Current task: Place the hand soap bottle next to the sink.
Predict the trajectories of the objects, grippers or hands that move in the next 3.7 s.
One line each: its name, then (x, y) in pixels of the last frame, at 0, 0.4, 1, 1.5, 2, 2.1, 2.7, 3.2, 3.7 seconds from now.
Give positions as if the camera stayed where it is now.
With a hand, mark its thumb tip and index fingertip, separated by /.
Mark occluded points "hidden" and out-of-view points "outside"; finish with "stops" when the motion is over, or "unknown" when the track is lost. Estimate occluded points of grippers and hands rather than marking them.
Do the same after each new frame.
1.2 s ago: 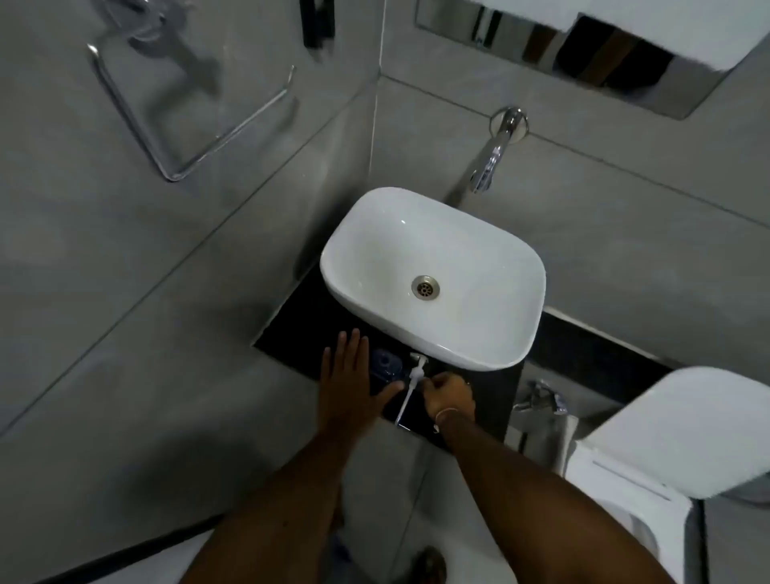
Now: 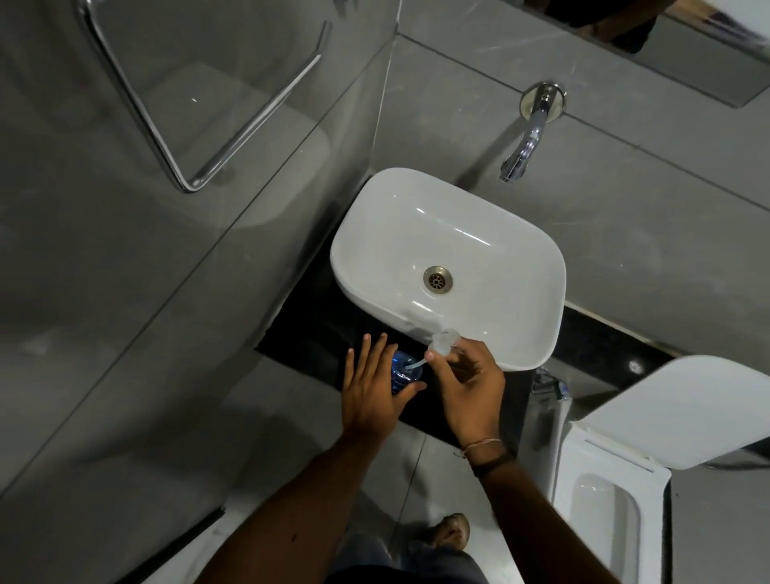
white soap pump with tube: (439, 346) (409, 359) (413, 362) (414, 362) (413, 362) (413, 363) (410, 365) stops
left hand: (421, 380)/(391, 344) (403, 381)/(392, 346) (404, 376)/(391, 344) (404, 384)/(390, 345) (398, 383)/(391, 346) (404, 380)/(391, 346) (407, 379)/(390, 346) (414, 381)/(390, 349) (415, 376)/(384, 341)
right hand: (428, 354)/(438, 340) (399, 369)/(401, 351) (396, 386)/(426, 376) (399, 380)/(404, 354) (392, 383)/(417, 346) (403, 385)/(429, 338) (414, 385)/(415, 351) (421, 371)/(430, 359) (419, 371)/(410, 367)

